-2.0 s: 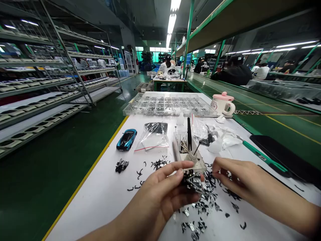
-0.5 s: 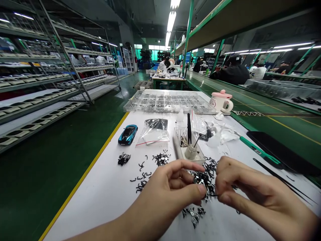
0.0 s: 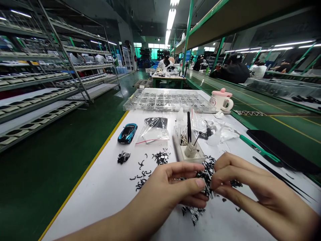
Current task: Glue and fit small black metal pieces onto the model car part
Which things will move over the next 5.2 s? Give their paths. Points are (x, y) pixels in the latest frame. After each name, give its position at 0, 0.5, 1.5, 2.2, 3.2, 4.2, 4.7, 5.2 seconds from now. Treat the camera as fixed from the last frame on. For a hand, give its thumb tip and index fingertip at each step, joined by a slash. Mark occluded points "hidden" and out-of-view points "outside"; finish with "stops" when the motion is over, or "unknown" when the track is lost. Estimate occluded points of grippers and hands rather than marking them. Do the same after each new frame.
black model car part: (203, 184) (206, 192) (209, 194) (210, 190) (201, 179) (196, 186) (194, 186) (191, 182)
white glue bottle: (214, 137) (214, 137) (214, 137) (214, 137) (214, 137) (229, 166) (223, 179) (219, 177)
small curved black metal piece: (211, 189) (212, 192) (217, 196) hidden hidden hidden hidden hidden
left hand: (215, 180)/(205, 168) (215, 182)/(212, 176) (214, 182)/(216, 177) (210, 182)/(210, 170) (210, 176)/(197, 167) (210, 189)/(192, 174) (211, 195)/(192, 179) (204, 191)/(192, 177)
right hand: (216, 185)/(211, 197) (210, 184)/(216, 201) (212, 184)/(215, 200) (217, 197)/(221, 200) (210, 192)/(211, 186) (218, 156)/(218, 160) (196, 192)/(204, 186) (193, 187)/(200, 185)

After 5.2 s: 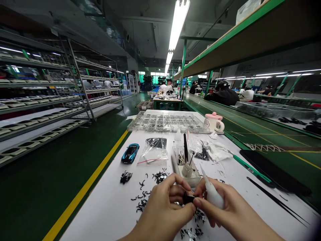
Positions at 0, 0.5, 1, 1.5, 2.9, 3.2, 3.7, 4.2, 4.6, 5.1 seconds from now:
black model car part: (189, 199) (188, 198) (189, 200) (190, 202) (196, 204) (195, 207) (200, 217) stops
white glue bottle: (213, 195) (214, 193) (214, 193) (215, 193) hidden hidden hidden (255, 201) (252, 199) hidden
left hand: (199, 206)/(189, 193) (199, 209)/(188, 190) (200, 212)/(190, 195) (202, 215)/(190, 198) (205, 214)/(189, 199) (203, 216)/(186, 202) (209, 233)/(190, 211) (207, 233)/(191, 213) (207, 231)/(190, 211) (208, 228)/(190, 210)

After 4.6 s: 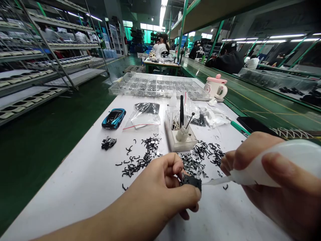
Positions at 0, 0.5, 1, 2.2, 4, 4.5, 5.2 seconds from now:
white glue bottle: (276, 165) hidden hidden (212, 130) (219, 113) (216, 117) (215, 117)
left hand: (200, 198)/(180, 177) (201, 194)/(179, 176) (200, 195)/(179, 177) (195, 211)/(178, 174) unknown

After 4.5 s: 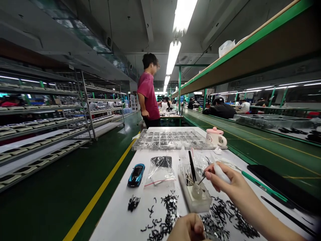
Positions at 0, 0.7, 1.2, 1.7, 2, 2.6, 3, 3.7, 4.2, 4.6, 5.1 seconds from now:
black model car part: hidden hidden (206, 233) (205, 234) (205, 234) (205, 234) (206, 236) (201, 211) (198, 207) (164, 169) (161, 173)
white glue bottle: (221, 174) (221, 174) (244, 176) (239, 175) (238, 176) (238, 176) (239, 174) (232, 174) (215, 172) (216, 177) (218, 180)
thin metal applicator rod: (202, 180) (202, 181) (218, 192) (217, 191) (217, 190) (217, 190) (216, 187) (206, 178) stops
right hand: (203, 170)/(205, 177) (208, 169)/(214, 178) (221, 165)/(231, 178) (216, 167)/(227, 180) (218, 167)/(229, 181) (216, 168)/(226, 181) (219, 163)/(228, 175) (212, 171)/(211, 165) (210, 174)/(212, 173) (211, 175)/(212, 173) (216, 162)/(219, 153)

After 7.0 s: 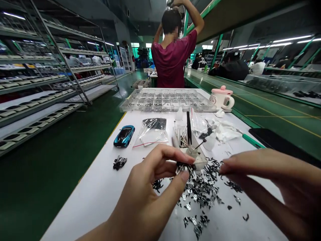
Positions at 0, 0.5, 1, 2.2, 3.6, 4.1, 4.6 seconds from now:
black model car part: (186, 168) (193, 173) (202, 182) (208, 196) (198, 173) (201, 197) hidden
small curved black metal piece: (220, 171) (211, 189) (213, 196) hidden hidden hidden hidden
left hand: (188, 170)/(187, 164) (193, 177)/(193, 166) (203, 194)/(196, 167) (209, 205)/(205, 196) (190, 182)/(191, 169) (233, 199)/(211, 151) (186, 197)/(202, 201)
right hand: (236, 181)/(224, 167) (205, 213)/(201, 187) (228, 219)/(215, 203) (200, 209)/(198, 193) (206, 184)/(199, 175) (207, 190)/(200, 193) (202, 195)/(204, 200)

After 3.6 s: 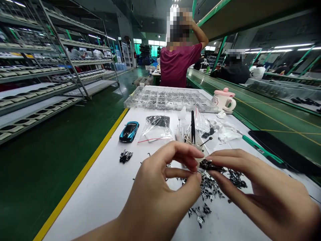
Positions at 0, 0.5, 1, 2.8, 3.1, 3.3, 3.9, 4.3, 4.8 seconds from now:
black model car part: (208, 165) (215, 183) hidden (207, 183) (209, 192) (211, 196) (211, 205) stops
white glue bottle: (212, 141) (212, 141) (212, 141) (233, 128) (281, 141) (283, 151) (291, 195) (287, 189) (289, 189)
left hand: (201, 173)/(202, 161) (246, 183)/(226, 143) (199, 185)/(217, 186) (210, 188)/(198, 172) (213, 187)/(194, 179) (212, 188)/(186, 178) (209, 199)/(184, 188) (213, 203)/(186, 189) (210, 203)/(184, 187)
right hand: (214, 176)/(208, 168) (217, 180)/(213, 180) (213, 184)/(218, 186) (230, 129)/(234, 123) (256, 134)/(252, 122) unknown

